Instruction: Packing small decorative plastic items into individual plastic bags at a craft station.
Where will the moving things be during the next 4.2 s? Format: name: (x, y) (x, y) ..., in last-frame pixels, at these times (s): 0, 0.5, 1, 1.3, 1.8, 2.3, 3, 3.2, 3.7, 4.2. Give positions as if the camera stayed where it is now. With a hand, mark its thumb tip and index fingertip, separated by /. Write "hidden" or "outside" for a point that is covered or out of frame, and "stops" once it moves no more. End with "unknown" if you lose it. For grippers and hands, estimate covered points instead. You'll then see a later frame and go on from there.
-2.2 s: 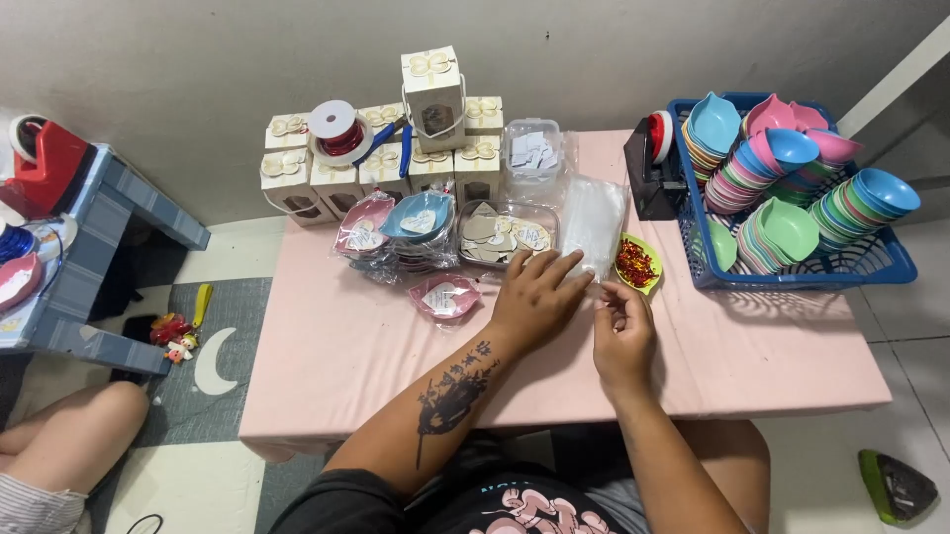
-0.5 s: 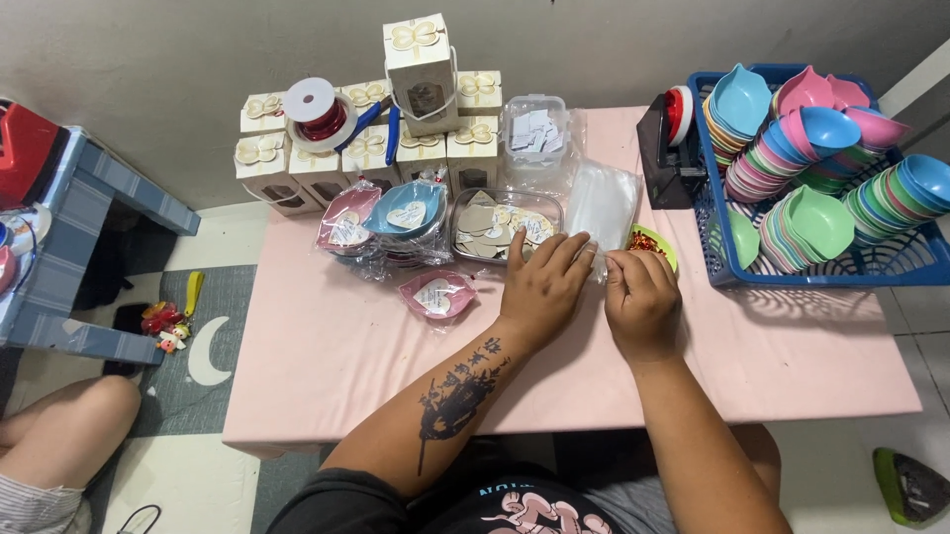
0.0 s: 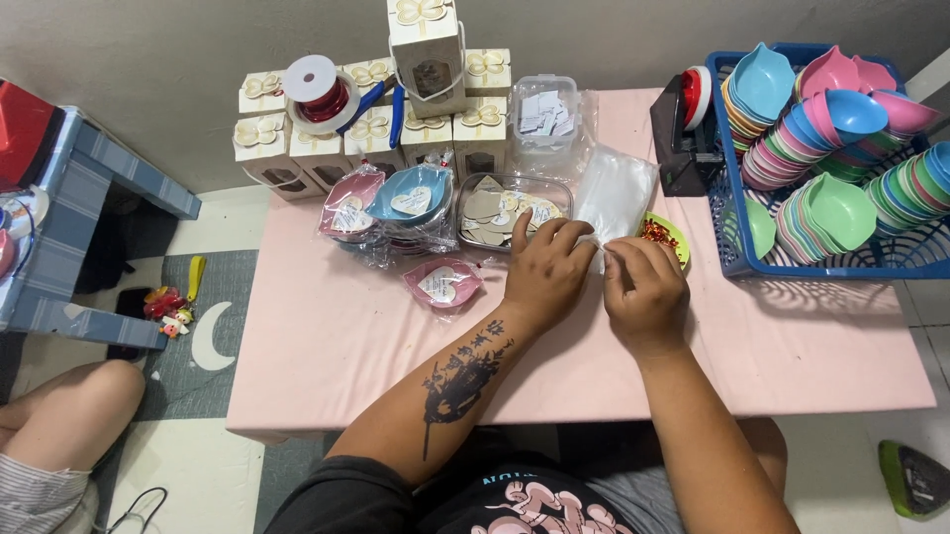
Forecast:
clear plastic bag: (612, 202) (611, 207) (604, 225) (545, 229) (597, 261) (558, 227) (593, 260) (602, 274) (586, 277) (582, 291)
left hand: (583, 254)/(586, 251) (594, 256)/(588, 257) (555, 253)/(563, 263) (508, 232)/(518, 234) (585, 294)/(599, 232) (564, 237)/(569, 254) (577, 244)/(582, 252) (606, 278)/(605, 266) (571, 242)/(588, 242) (572, 246)/(592, 253)
right hand: (607, 252)/(609, 246) (606, 268)/(611, 241) (607, 258)/(611, 242) (606, 261)/(616, 237) (648, 251)/(652, 233) (615, 280)/(634, 258) (608, 281)/(610, 247) (613, 288)/(607, 251) (609, 309)/(587, 257) (738, 236)/(723, 238)

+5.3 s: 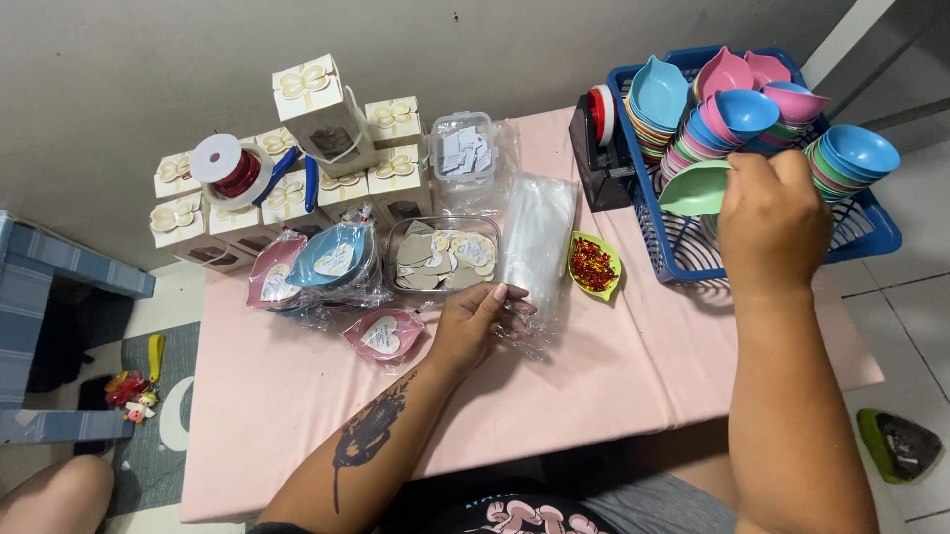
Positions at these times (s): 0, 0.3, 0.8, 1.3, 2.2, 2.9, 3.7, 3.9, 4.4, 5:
clear plastic bag: (522, 325) (518, 315) (513, 301) (519, 306) (536, 314) (539, 308) (520, 400) (519, 401) (521, 396) (544, 332)
green leaf-shaped dish: (695, 190) (645, 262) (586, 326) (581, 320) (518, 315) (522, 306) (508, 383) (508, 384) (510, 379) (518, 320)
heart-shaped paper tag: hidden hidden hidden hidden hidden hidden hidden hidden (473, 254) (517, 227)
left hand: (504, 291)/(524, 294) (487, 287)/(510, 291) (471, 280)/(496, 280) (491, 287)/(511, 286) (515, 303)/(513, 279) (489, 295)/(507, 267) (514, 354)/(532, 349) (516, 351)/(536, 347) (515, 346)/(535, 342) (497, 301)/(524, 275)
right hand: (737, 167)/(737, 159) (706, 256)/(701, 268) (640, 323)/(642, 332) (636, 321)/(634, 327) (562, 317)/(558, 310) (583, 314)/(578, 312) (490, 262)/(477, 240) (482, 264)/(471, 242) (485, 234)/(487, 248) (530, 238)/(533, 225)

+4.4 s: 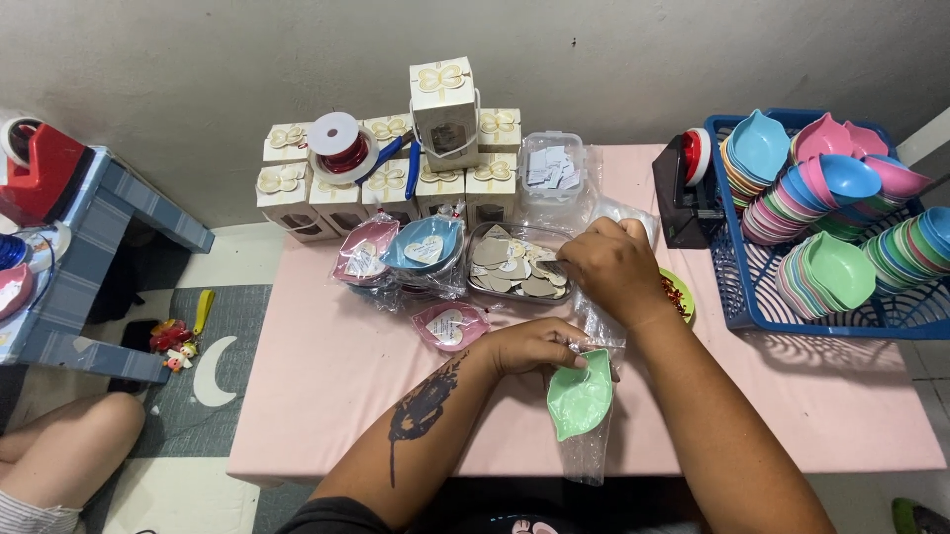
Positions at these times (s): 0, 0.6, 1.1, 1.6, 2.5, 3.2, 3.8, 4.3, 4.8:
clear plastic bag: (582, 414) (609, 356) (621, 299) (624, 303) (616, 310) (615, 314) (613, 334) (609, 339) (615, 352)
green leaf-shaped dish: (579, 395) (590, 339) (597, 296) (602, 300) (600, 304) (599, 311) (602, 338) (586, 348) (591, 355)
heart-shaped paper tag: (552, 267) (615, 248) (676, 301) (663, 307) (611, 315) (599, 316) (596, 337) hidden hidden
left hand: (583, 364)/(602, 364) (569, 317)/(594, 296) (567, 301)/(572, 269) (577, 314)/(570, 276) (587, 324)/(578, 278) (588, 323)/(574, 283) (616, 372)/(603, 295) (612, 374)/(593, 304) (608, 374)/(600, 325)
right hand: (568, 250)/(567, 263) (626, 261)/(633, 249) (694, 310)/(718, 308) (682, 311)/(698, 313) (651, 337)/(648, 322) (645, 331)/(644, 333) (650, 330)/(649, 336) (632, 341)/(628, 348) (629, 373)/(664, 301)

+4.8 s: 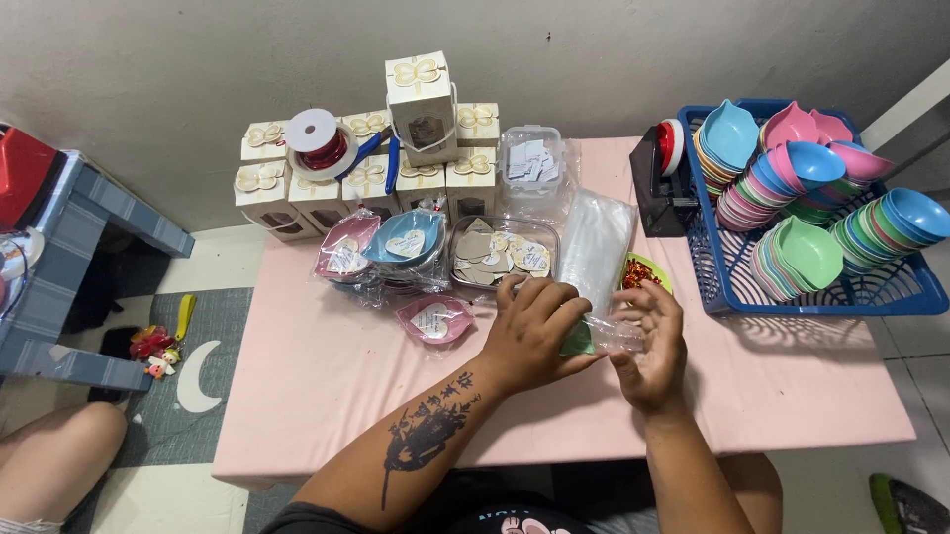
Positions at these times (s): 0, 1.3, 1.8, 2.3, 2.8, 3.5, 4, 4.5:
clear plastic bag: (601, 335) (588, 334) (584, 341) (580, 344) (575, 351) (555, 364) stops
green leaf-shaped dish: (577, 340) (566, 338) (572, 341) (571, 344) (569, 350) (551, 364) stops
left hand: (595, 358)/(586, 309) (583, 355)/(578, 320) (587, 351)/(595, 312) (584, 349)/(582, 332) (588, 372)/(587, 342) (580, 359)/(577, 346) (582, 333)/(582, 337) (588, 354)/(583, 354)
right hand: (615, 354)/(647, 284) (589, 368)/(602, 316) (596, 337)/(600, 335) (601, 338)/(599, 322) (600, 339)/(595, 337) (589, 350)/(584, 342) (599, 347)/(596, 344) (601, 349)/(593, 347)

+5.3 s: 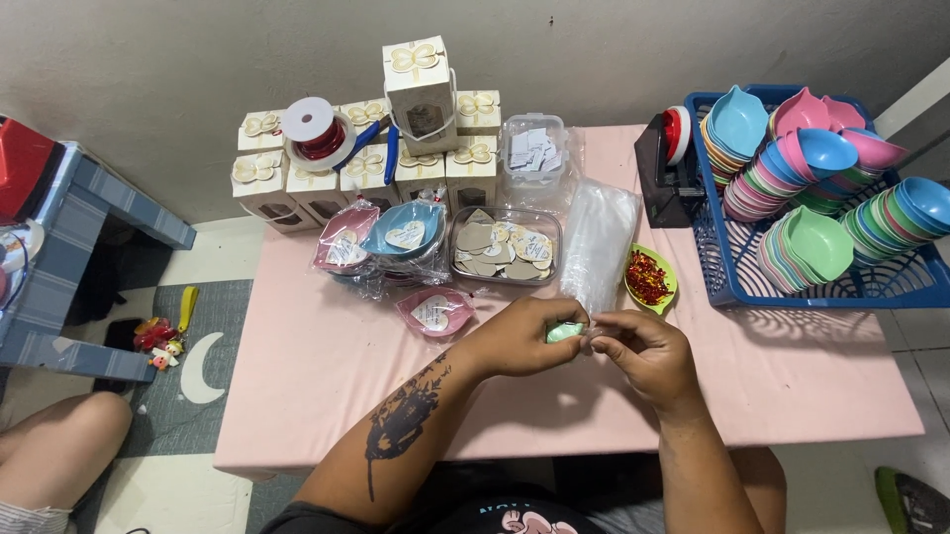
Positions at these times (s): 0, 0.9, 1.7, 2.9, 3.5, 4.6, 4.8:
clear plastic bag: (570, 334) (593, 328) (578, 330) (577, 370) (567, 385) (552, 387) (560, 384)
green leaf-shaped dish: (563, 332) (587, 327) (572, 329) (576, 370) (566, 385) (549, 383) (559, 380)
left hand: (589, 342)/(584, 336) (589, 339)/(605, 302) (584, 343)/(592, 310) (587, 352)/(596, 351) (581, 365)/(598, 367) (583, 374)/(589, 375) (588, 368)/(592, 368)
right hand: (593, 340)/(596, 318) (612, 327)/(614, 325) (592, 348)/(598, 325) (608, 365)/(604, 353) (598, 372)/(603, 361) (599, 363)/(594, 364) (605, 348)/(596, 349)

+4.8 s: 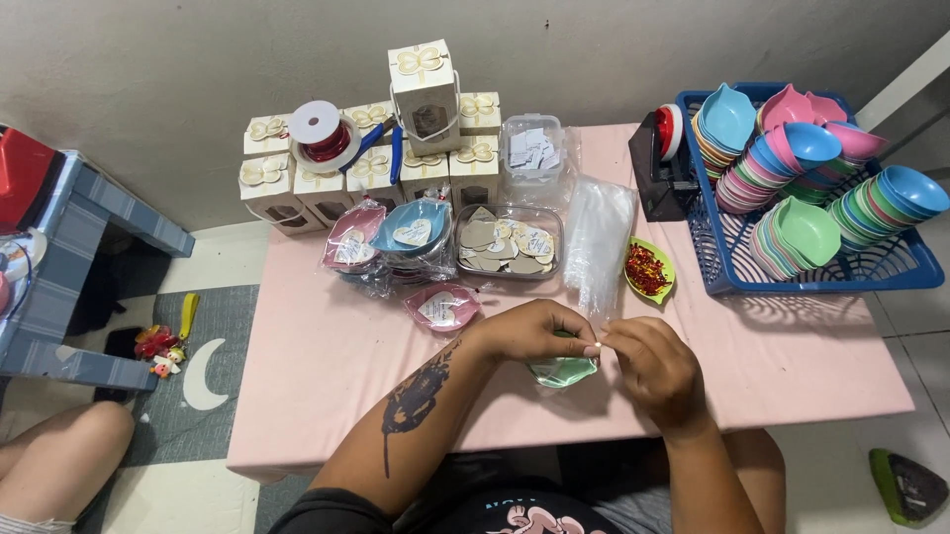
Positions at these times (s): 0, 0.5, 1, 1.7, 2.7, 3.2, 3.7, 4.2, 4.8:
metallic twist tie: hidden hidden hidden hidden hidden hidden (647, 250) (611, 337) (608, 350)
left hand: (592, 356)/(596, 356) (594, 365)/(599, 367) (585, 355)/(592, 374) (602, 364)/(606, 369) (601, 367)/(606, 374) (605, 367)/(606, 375) (610, 345)/(615, 350) (612, 354)/(618, 356) (613, 367)/(612, 368)
right hand: (609, 336)/(600, 337) (607, 354)/(602, 350) (619, 360)/(612, 350) (655, 273)/(644, 262) (641, 273)/(638, 260) (646, 260)/(645, 256) (654, 250)/(652, 249) (624, 335)/(617, 326) (622, 345)/(611, 346)

